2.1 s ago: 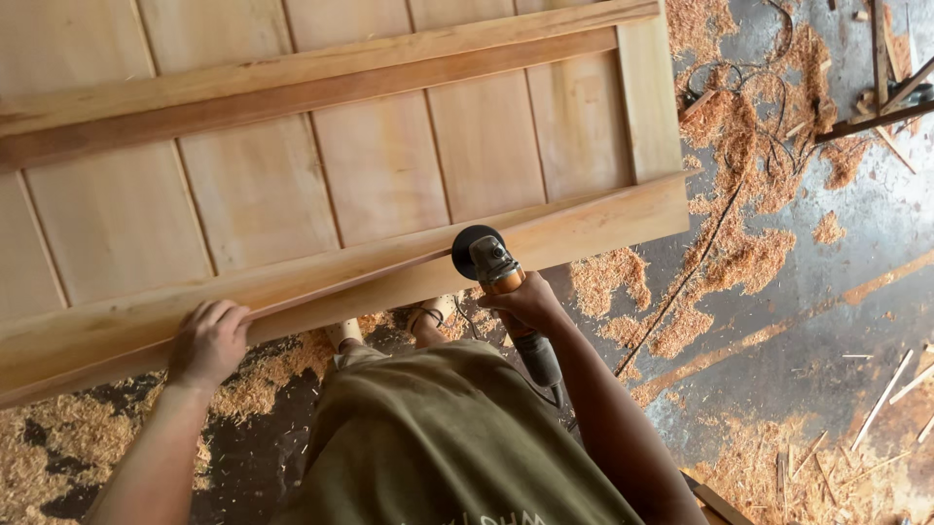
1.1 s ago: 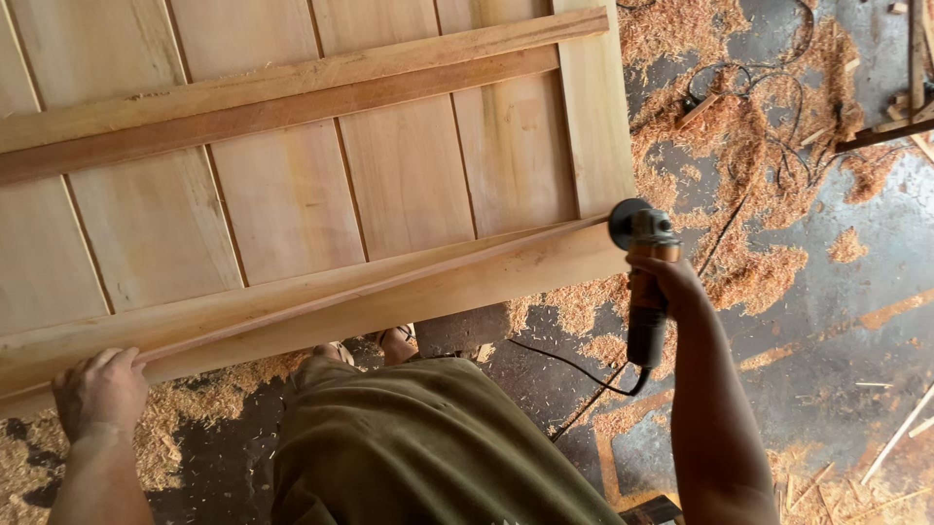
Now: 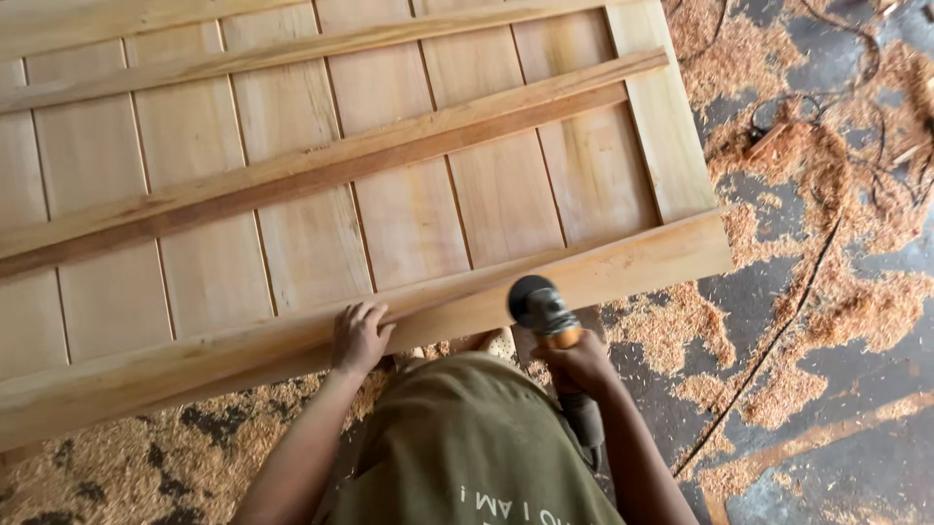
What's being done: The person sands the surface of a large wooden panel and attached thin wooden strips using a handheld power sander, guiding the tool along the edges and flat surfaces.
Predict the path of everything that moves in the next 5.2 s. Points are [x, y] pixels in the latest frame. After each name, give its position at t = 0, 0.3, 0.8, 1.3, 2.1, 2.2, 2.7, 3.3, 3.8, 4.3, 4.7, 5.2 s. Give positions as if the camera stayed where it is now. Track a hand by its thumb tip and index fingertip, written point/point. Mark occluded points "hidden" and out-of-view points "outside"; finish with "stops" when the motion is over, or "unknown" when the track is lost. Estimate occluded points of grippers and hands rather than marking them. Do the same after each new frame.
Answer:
orange and black disc sander: [559, 338] [479, 338] [525, 315] [693, 338] [675, 376] [680, 370] [677, 365] [565, 341] [519, 322] [490, 316] [566, 304] [685, 260]
long pinkish wooden strip: [372, 318] [358, 319] [363, 316] [369, 306] [63, 246] [98, 176] [302, 167] [352, 302] [357, 301] [355, 304] [399, 300] [407, 301]
left hand: [393, 323]/[387, 304] [388, 315]/[383, 313] [391, 312]/[385, 309] [408, 312]/[396, 288] outside/[20, 10] outside outside/[1, 229] [266, 307]/[303, 301] [352, 316]/[344, 335] [352, 309]/[314, 284] [363, 305]/[302, 294] [361, 316]/[286, 319]
right hand: [538, 354]/[550, 349] [464, 362]/[485, 350] [505, 334]/[521, 329] [692, 311]/[691, 317] [669, 371]/[672, 358] [674, 362]/[678, 349] [659, 368]/[667, 341] [544, 357]/[549, 337] [498, 338]/[510, 332] [467, 328]/[484, 331] [543, 318]/[554, 314] [668, 258]/[675, 258]

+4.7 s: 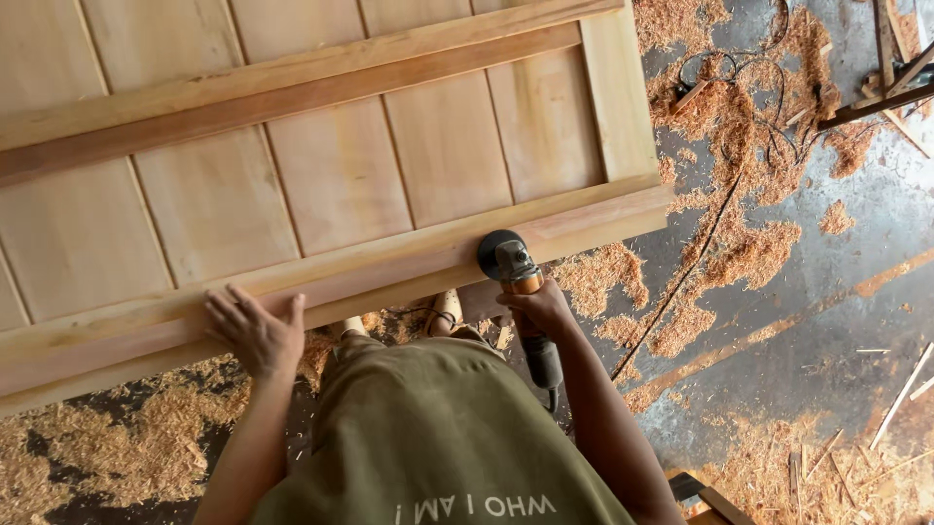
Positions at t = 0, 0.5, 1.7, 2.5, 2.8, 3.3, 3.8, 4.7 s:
orange and black disc sander: [524, 287] [637, 238] [546, 259] [460, 276] [503, 268] [627, 241] [676, 222] [527, 262]
long pinkish wooden strip: [343, 284] [352, 283] [325, 290] [322, 285] [344, 280] [369, 279] [366, 276] [300, 282]
left hand: [301, 293]/[224, 282] [299, 304]/[205, 311] [314, 298]/[221, 305] [315, 297]/[234, 291] [313, 299]/[231, 293] [307, 307]/[224, 300] [311, 306]/[228, 301] [298, 305]/[227, 286]
right hand: [501, 302]/[511, 297] [622, 236]/[627, 235] [525, 262]/[532, 258] [438, 294]/[453, 290] [482, 287]/[496, 283] [607, 247]/[614, 244] [666, 210]/[665, 214] [504, 270]/[514, 262]

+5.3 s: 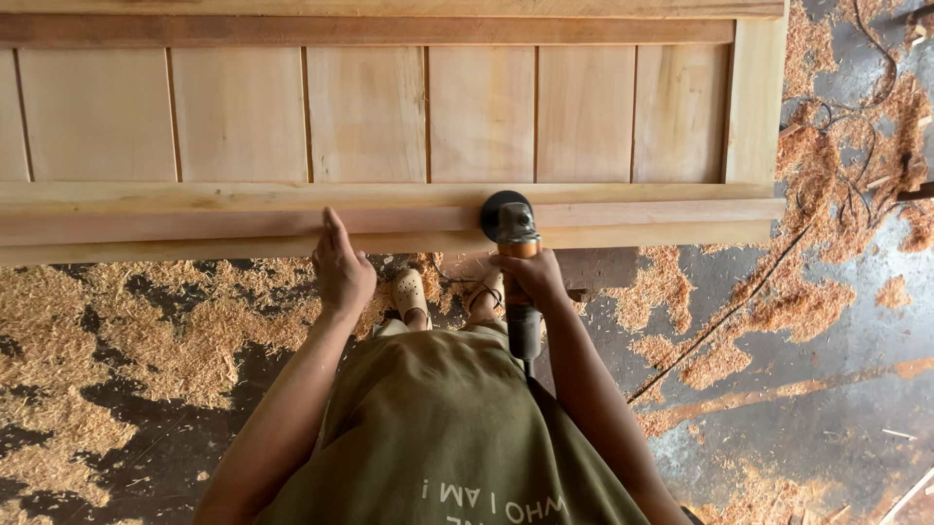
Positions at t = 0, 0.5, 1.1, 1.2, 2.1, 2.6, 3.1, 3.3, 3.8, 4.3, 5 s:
orange and black disc sander: [518, 254] [545, 254] [722, 253] [739, 250] [678, 292] [538, 271] [497, 267] [529, 267] [609, 273] [725, 272] [795, 266]
long pinkish wooden strip: [394, 220] [429, 219] [475, 224] [481, 223] [427, 230] [378, 237] [381, 231] [388, 233] [429, 238] [449, 245] [443, 249]
left hand: [353, 247]/[325, 207] [366, 243]/[330, 206] [500, 240]/[480, 197] [503, 240]/[482, 199] [374, 252]/[364, 220] [371, 239]/[366, 229] [363, 235]/[363, 229] [361, 235]/[359, 233] [353, 240]/[354, 238] [346, 251]/[343, 244] [345, 260]/[342, 260]
right hand: [495, 263]/[506, 261] [524, 267]/[536, 263] [702, 249]/[705, 248] [725, 246]/[727, 247] [666, 295]/[667, 285] [512, 284]/[523, 282] [472, 287]/[489, 280] [505, 282]/[520, 279] [585, 285]/[595, 284] [703, 273]/[709, 274] [788, 253]/[784, 259]

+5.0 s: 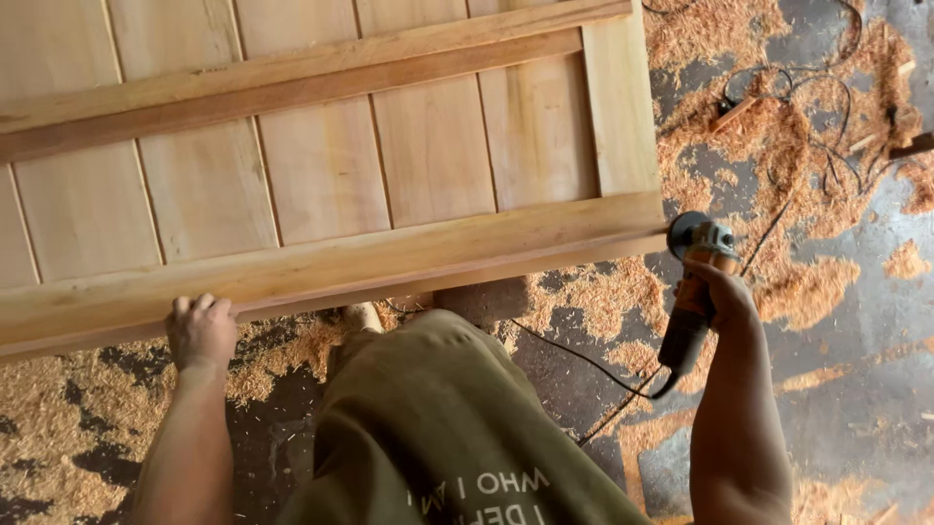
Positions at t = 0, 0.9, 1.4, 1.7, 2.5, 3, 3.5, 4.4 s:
orange and black disc sander: [700, 277] [483, 305] [343, 306] [379, 302] [627, 334] [502, 332] [365, 308] [420, 290]
long pinkish wooden strip: [343, 292] [299, 288] [265, 284] [277, 281] [299, 282] [293, 281] [260, 271] [276, 268]
left hand: [231, 317]/[231, 318] [253, 294]/[253, 294] [252, 285]/[244, 285] [249, 288]/[244, 283] [274, 292]/[265, 276] [292, 294]/[292, 268] [250, 275]/[245, 267] [238, 280]/[232, 274]
right hand: [688, 266]/[693, 269] [456, 318]/[473, 312] [316, 329]/[343, 321] [353, 325]/[380, 315] [627, 313]/[634, 315] [477, 337]/[491, 325] [341, 330]/[367, 326] [395, 311]/[416, 303]

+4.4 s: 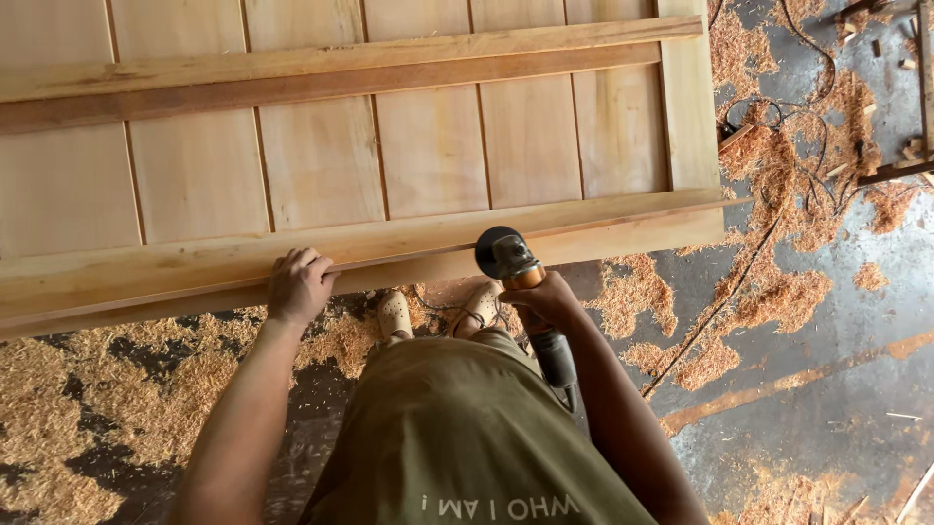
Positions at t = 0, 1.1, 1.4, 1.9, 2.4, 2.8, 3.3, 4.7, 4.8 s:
orange and black disc sander: [525, 281] [708, 263] [673, 269] [580, 283] [449, 270] [420, 266] [557, 267] [734, 257] [742, 262]
long pinkish wooden strip: [372, 262] [444, 272] [425, 274] [327, 275] [270, 262] [280, 255] [379, 246] [520, 240] [511, 241]
left hand: [337, 274]/[330, 268] [330, 290]/[325, 284] [332, 291]/[327, 286] [331, 274]/[323, 271] [332, 256]/[325, 255] [337, 253]/[328, 252] [319, 266]/[313, 260] [457, 260]/[452, 259] [457, 262]/[452, 257]
right hand: [505, 301]/[517, 294] [698, 252]/[698, 254] [660, 261]/[663, 261] [561, 279]/[567, 275] [427, 282]/[439, 282] [399, 288]/[421, 286] [536, 276]/[547, 280] [722, 250]/[722, 252] [736, 245]/[733, 250]

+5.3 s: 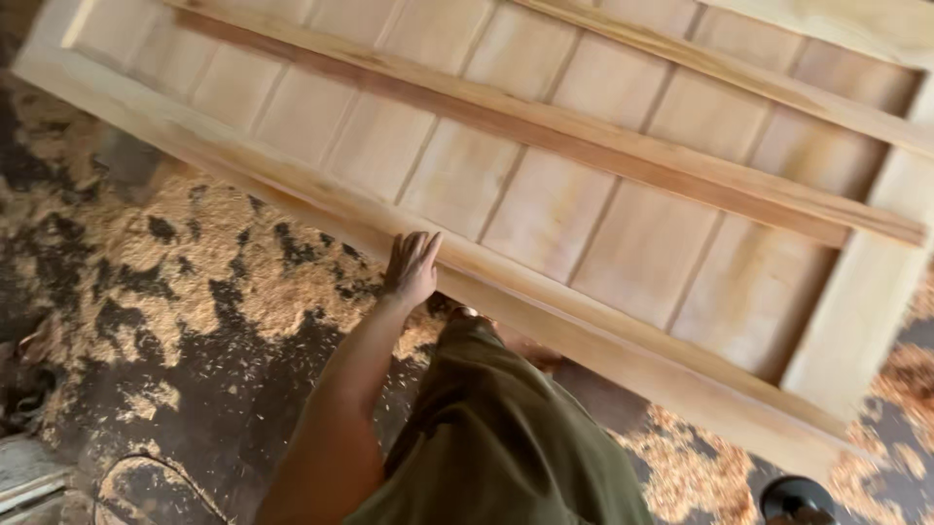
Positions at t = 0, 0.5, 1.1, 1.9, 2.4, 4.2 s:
orange and black disc sander: [800, 505] [708, 418] [616, 431] [567, 399] [601, 447] [518, 324]
long pinkish wooden strip: [438, 273] [359, 215] outside outside outside hidden
long pale yellowish wooden strip: [533, 114] [533, 114] [533, 114] [481, 167] [458, 246] [448, 268]
left hand: [431, 269]/[435, 236] [405, 243]/[418, 237] [410, 35]/[419, 8] [447, 115]/[450, 110] [436, 211]/[444, 204] [407, 239]/[403, 238]
right hand: [771, 445]/[773, 470] [679, 411]/[684, 416] [583, 428]/[604, 417] [547, 391]/[562, 387] [585, 442]/[602, 425] [498, 334]/[511, 339]

